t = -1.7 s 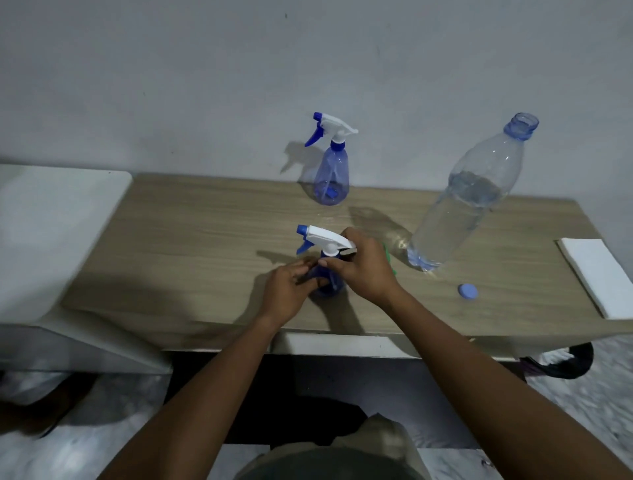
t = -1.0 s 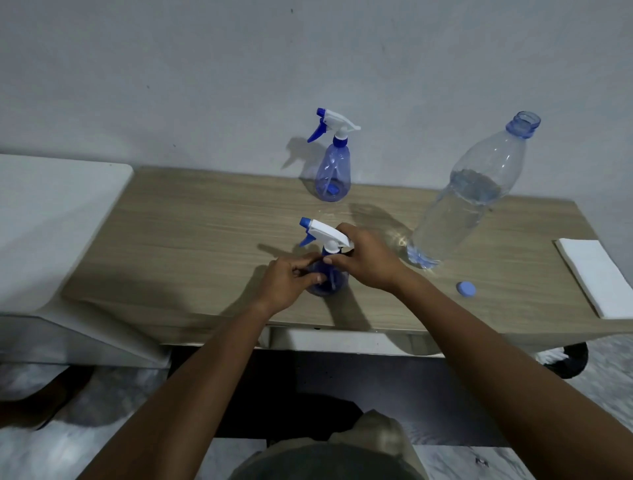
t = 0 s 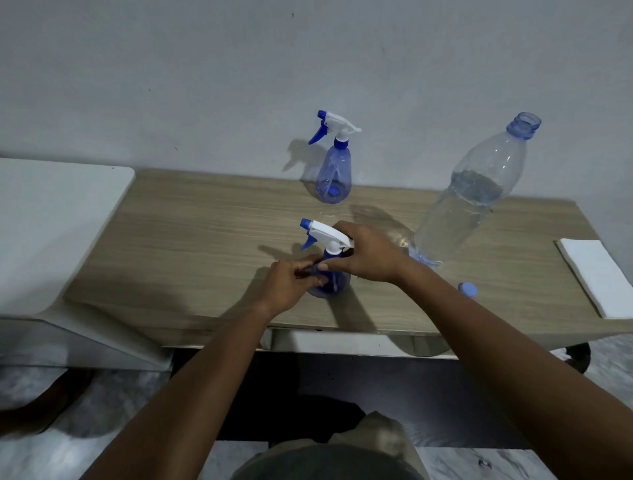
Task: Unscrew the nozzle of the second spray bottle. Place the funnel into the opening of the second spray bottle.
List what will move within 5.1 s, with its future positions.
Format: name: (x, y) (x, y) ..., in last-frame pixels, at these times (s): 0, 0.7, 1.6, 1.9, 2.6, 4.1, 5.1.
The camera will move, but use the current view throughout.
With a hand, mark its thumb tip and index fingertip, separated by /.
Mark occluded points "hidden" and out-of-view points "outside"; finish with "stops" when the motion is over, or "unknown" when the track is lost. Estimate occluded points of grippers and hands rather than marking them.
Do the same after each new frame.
white and blue spray nozzle: (326, 236) (330, 233) (360, 135) (355, 182) (344, 230) stops
green plastic funnel: (383, 255) (383, 255) (383, 255) (383, 255) (383, 255) (382, 219) (377, 229)
left hand: (322, 281)/(324, 259) (324, 281)/(327, 259) (327, 275)/(328, 267) (330, 273)/(331, 260) (330, 272)/(332, 255) (353, 278)/(351, 274) (374, 270)/(368, 257)
right hand: (321, 265)/(333, 246) (326, 265)/(335, 247) (356, 179)/(354, 163) (359, 209)/(359, 193) (356, 243)/(350, 231) (386, 238)/(390, 215) (458, 213)/(507, 202)

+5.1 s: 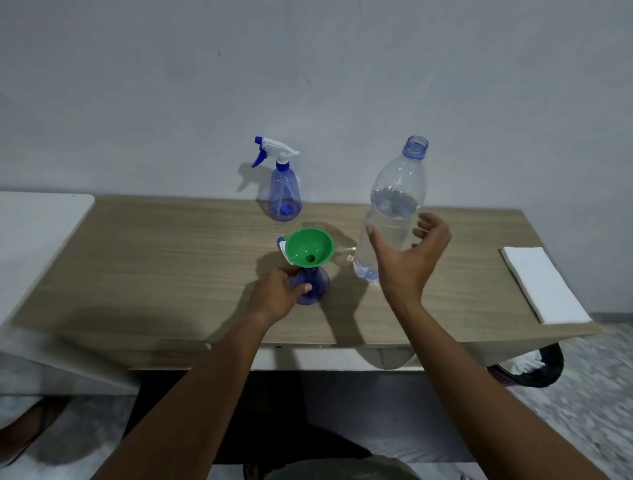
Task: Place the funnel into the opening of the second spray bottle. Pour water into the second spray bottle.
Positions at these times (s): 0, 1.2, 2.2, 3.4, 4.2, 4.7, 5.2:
large clear water bottle: (392, 212) (386, 271) (412, 295) (428, 307) (429, 309) (410, 238) (404, 209)
left hand: (310, 286)/(306, 273) (311, 285)/(303, 287) (312, 284)/(306, 274) (311, 285)/(303, 277) (312, 284)/(306, 272) (311, 285)/(304, 286) (313, 283)/(307, 279)
right hand: (370, 229)/(417, 217) (365, 273)/(389, 224) (381, 297)/(373, 247) (392, 305)/(376, 248) (390, 306)/(377, 256) (392, 242)/(410, 196) (384, 210)/(422, 181)

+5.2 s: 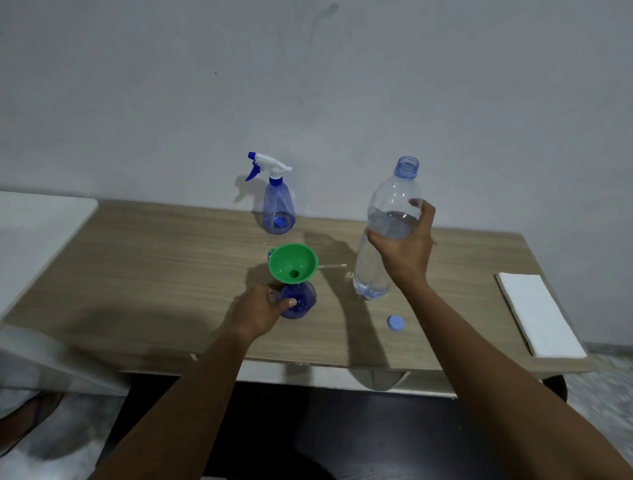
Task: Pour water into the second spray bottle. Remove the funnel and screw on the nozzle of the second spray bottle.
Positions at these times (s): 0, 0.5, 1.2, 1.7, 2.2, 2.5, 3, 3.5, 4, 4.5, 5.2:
white and blue spray nozzle: (270, 255) (270, 255) (270, 255) (270, 255) (270, 255) (270, 255) (273, 251) (259, 208) (249, 238) (256, 262) (256, 259)
green plastic funnel: (293, 263) (293, 263) (294, 278) (311, 252) (311, 288) (289, 284) stops
left hand: (296, 299)/(292, 295) (295, 303)/(295, 300) (292, 318)/(299, 302) (279, 308)/(278, 291) (264, 304)/(261, 285) (259, 302)/(258, 285) (260, 299)/(262, 283) (259, 303)/(260, 289) (258, 302)/(261, 286) (257, 302)/(261, 284) (257, 303)/(254, 303)
right hand: (367, 231)/(407, 204) (371, 266)/(409, 255) (288, 305)/(309, 261) (314, 276)/(328, 245) (319, 301)/(329, 277) (295, 270)/(303, 252) (282, 268)/(284, 254) (261, 239)/(259, 219) (256, 263)/(253, 247) (262, 280)/(256, 269) (245, 281)/(263, 269)

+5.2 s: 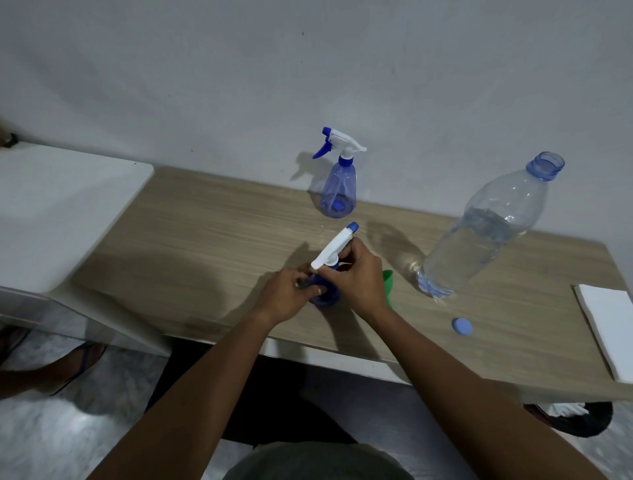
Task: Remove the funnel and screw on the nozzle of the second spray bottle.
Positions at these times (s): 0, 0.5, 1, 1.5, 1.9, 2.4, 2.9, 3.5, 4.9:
round blue spray bottle: (323, 291) (323, 291) (323, 291) (323, 291) (323, 291) (323, 291) (308, 328) (313, 329) (313, 329)
white and blue spray nozzle: (334, 247) (335, 247) (332, 248) (332, 248) (334, 247) (332, 247) (326, 263) (318, 262) (319, 262)
left hand: (321, 291)/(317, 290) (324, 289)/(325, 272) (325, 290)/(327, 275) (322, 290)/(326, 276) (323, 289)/(326, 277) (325, 289)/(325, 270) (313, 315)/(315, 305) stops
right hand: (315, 268)/(334, 257) (328, 270)/(329, 258) (333, 273)/(333, 253) (319, 275)/(338, 260) (317, 272)/(334, 260) (323, 274)/(327, 259) (314, 284)/(322, 280) (305, 274)/(309, 274) (306, 277)/(309, 272)

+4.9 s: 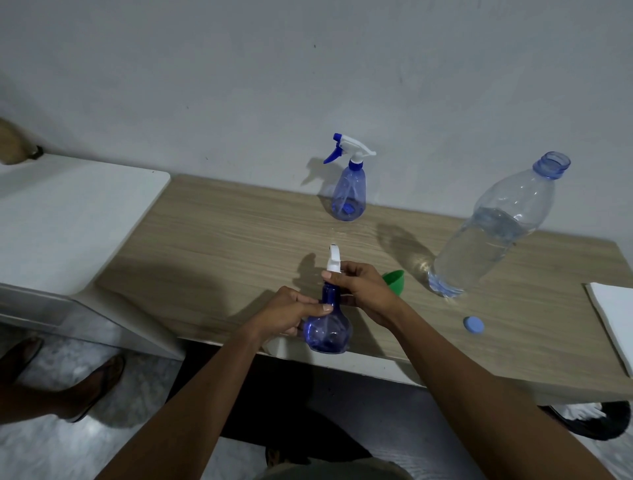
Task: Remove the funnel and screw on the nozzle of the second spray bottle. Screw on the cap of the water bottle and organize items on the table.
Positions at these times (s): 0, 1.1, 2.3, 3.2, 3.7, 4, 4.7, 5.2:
round blue spray bottle: (327, 328) (378, 238) (384, 205) stops
white and blue spray nozzle: (333, 261) (385, 190) (398, 172) stops
large clear water bottle: (492, 228) (492, 228) (492, 228) (502, 235) (503, 241) (498, 240) stops
blue bottle cap: (474, 324) (474, 324) (474, 324) (583, 181) (554, 163) stops
left hand: (332, 309)/(330, 308) (366, 254)/(375, 229) (409, 240)/(403, 223) (538, 224)/(493, 170) (541, 217)/(510, 172) (530, 216)/(509, 173) (540, 215)/(505, 175) (530, 216)/(517, 171)
right hand: (321, 276)/(323, 272) (384, 212)/(385, 198) (423, 274)/(426, 257) (581, 190)/(585, 167) (561, 167)/(545, 153) (545, 160)/(577, 167) (537, 161)/(589, 165) (537, 163)/(580, 167)

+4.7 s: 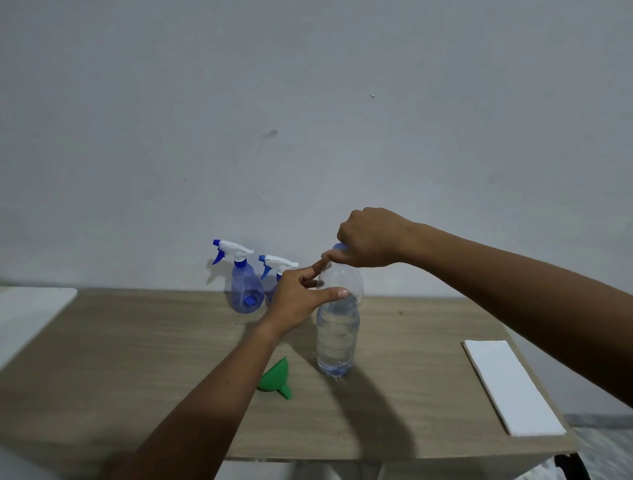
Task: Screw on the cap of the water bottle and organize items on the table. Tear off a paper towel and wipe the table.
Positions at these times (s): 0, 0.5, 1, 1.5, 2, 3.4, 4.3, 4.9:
green plastic funnel: (276, 378) (276, 378) (283, 382) (283, 358) (314, 317) (321, 304) stops
large clear water bottle: (339, 315) (339, 314) (339, 309) (339, 305) (353, 273) (346, 258) stops
blue bottle cap: (340, 249) (341, 250) (342, 251) (344, 251) (359, 221) (346, 204) hidden hidden
left hand: (346, 291)/(330, 260) (344, 292)/(333, 257) (282, 410)/(298, 357) (298, 367)/(284, 345) (317, 317)/(308, 311) (456, 393)/(450, 370) (508, 411)/(490, 374) (509, 412)/(490, 371)
right hand: (325, 250)/(360, 250) (327, 252)/(357, 251) (321, 311)/(345, 266) (322, 308)/(349, 265) (337, 261)/(364, 236) (497, 373)/(503, 368) (545, 409)/(537, 402) (546, 399)/(545, 400)

